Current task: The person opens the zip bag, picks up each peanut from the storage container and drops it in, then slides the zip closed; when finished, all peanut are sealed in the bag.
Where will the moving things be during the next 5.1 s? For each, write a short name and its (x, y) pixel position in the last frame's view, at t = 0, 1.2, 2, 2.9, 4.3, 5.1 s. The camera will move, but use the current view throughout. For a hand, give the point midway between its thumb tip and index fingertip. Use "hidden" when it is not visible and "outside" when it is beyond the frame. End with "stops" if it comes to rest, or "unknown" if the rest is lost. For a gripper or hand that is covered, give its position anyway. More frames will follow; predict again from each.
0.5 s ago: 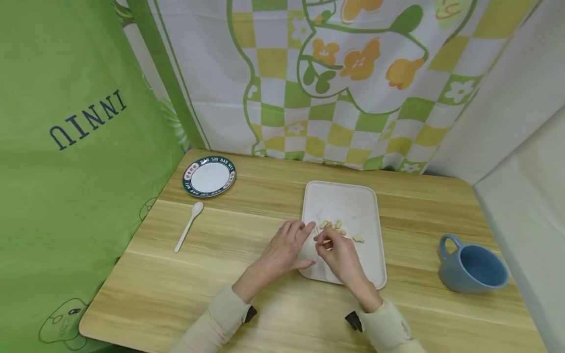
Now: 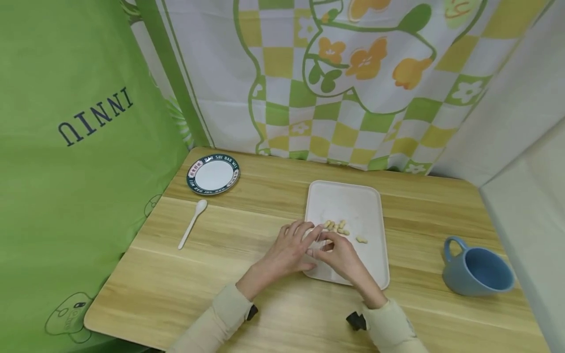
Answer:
clear zip bag: (315, 249) (303, 236) (296, 230) (301, 234) (303, 239) (300, 230)
peanut in shell: (361, 239) hidden (362, 242) (347, 229) (312, 235) hidden
left hand: (322, 247) (311, 234) (305, 228) (309, 232) (314, 236) (307, 230)
right hand: (317, 244) (341, 228) (366, 243) (350, 228) (315, 235) (356, 251)

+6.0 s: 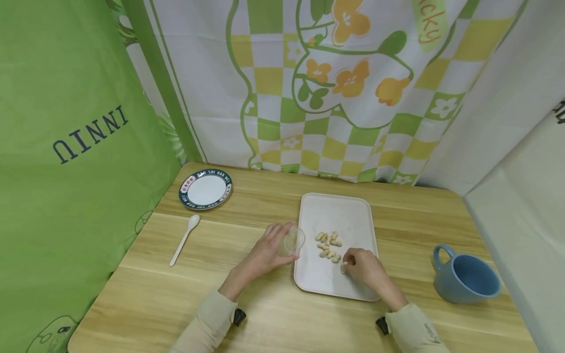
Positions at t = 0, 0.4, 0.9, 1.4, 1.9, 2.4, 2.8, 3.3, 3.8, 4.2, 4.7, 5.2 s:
peanut in shell: (343, 269) (341, 257) (317, 239) (305, 242) (303, 243) hidden hidden hidden hidden hidden hidden hidden
right hand: (347, 264) (345, 255) (324, 236) (311, 240) (308, 240) (314, 236) (337, 239) (342, 255) (340, 256) (339, 256) (340, 257) (335, 248)

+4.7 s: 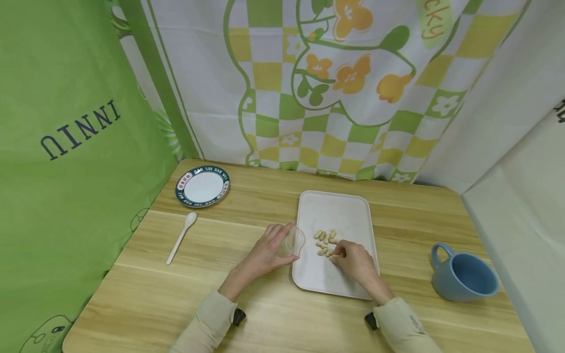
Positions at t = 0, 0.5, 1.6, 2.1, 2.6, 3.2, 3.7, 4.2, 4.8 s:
peanut in shell: (333, 258) (331, 248) (306, 240) (302, 245) hidden hidden hidden hidden hidden
right hand: (338, 256) (334, 248) (312, 239) (307, 243) (318, 236) (341, 238) (340, 241) (341, 241) (339, 237)

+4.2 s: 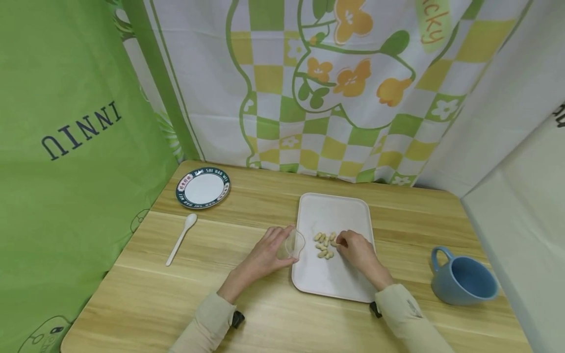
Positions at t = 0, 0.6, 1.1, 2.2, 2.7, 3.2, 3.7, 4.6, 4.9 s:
peanut in shell: (335, 244) (337, 241) (326, 234) (304, 243) (300, 247) hidden hidden hidden hidden
right hand: (341, 244) (339, 239) (332, 235) (311, 244) (307, 247) (319, 235) (335, 251) stops

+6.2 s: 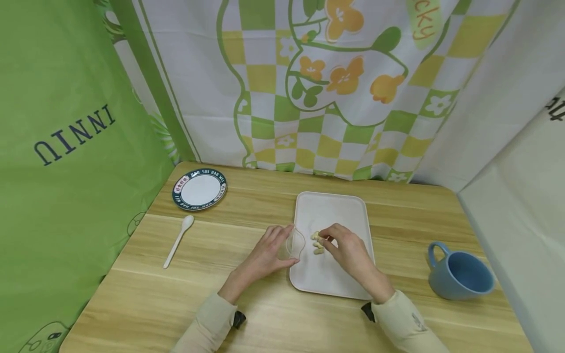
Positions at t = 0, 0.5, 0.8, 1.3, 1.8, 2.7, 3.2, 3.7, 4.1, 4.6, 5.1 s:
peanut in shell: (319, 238) (309, 240) (305, 243) (302, 246) hidden hidden hidden hidden hidden hidden hidden
peanut in shell: hidden hidden hidden hidden hidden (329, 236) (332, 242) (334, 239) (327, 237) (318, 234) (307, 238)
right hand: (323, 239) (312, 241) (309, 243) (306, 246) (322, 228) (334, 235) (336, 242) (338, 239) (331, 237) (322, 235) (312, 239)

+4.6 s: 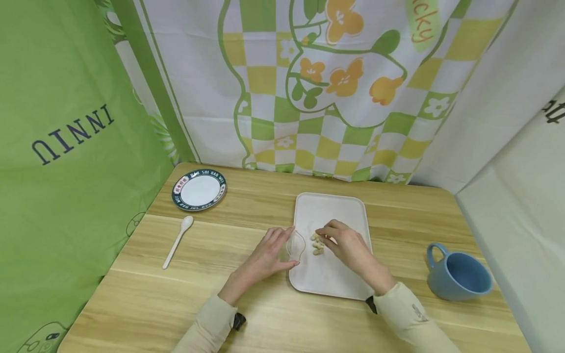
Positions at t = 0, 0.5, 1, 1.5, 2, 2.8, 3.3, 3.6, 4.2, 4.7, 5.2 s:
peanut in shell: (318, 234) (307, 239) (302, 244) hidden hidden hidden hidden hidden hidden hidden hidden
peanut in shell: (319, 238) (319, 238) (319, 238) (319, 238) (319, 238) (319, 238) (320, 238) (321, 238) (325, 233) (316, 231) (307, 235)
right hand: (322, 236) (312, 240) (307, 245) (305, 247) (317, 231) (327, 234) (327, 238) (327, 238) (328, 233) (320, 229) (310, 235)

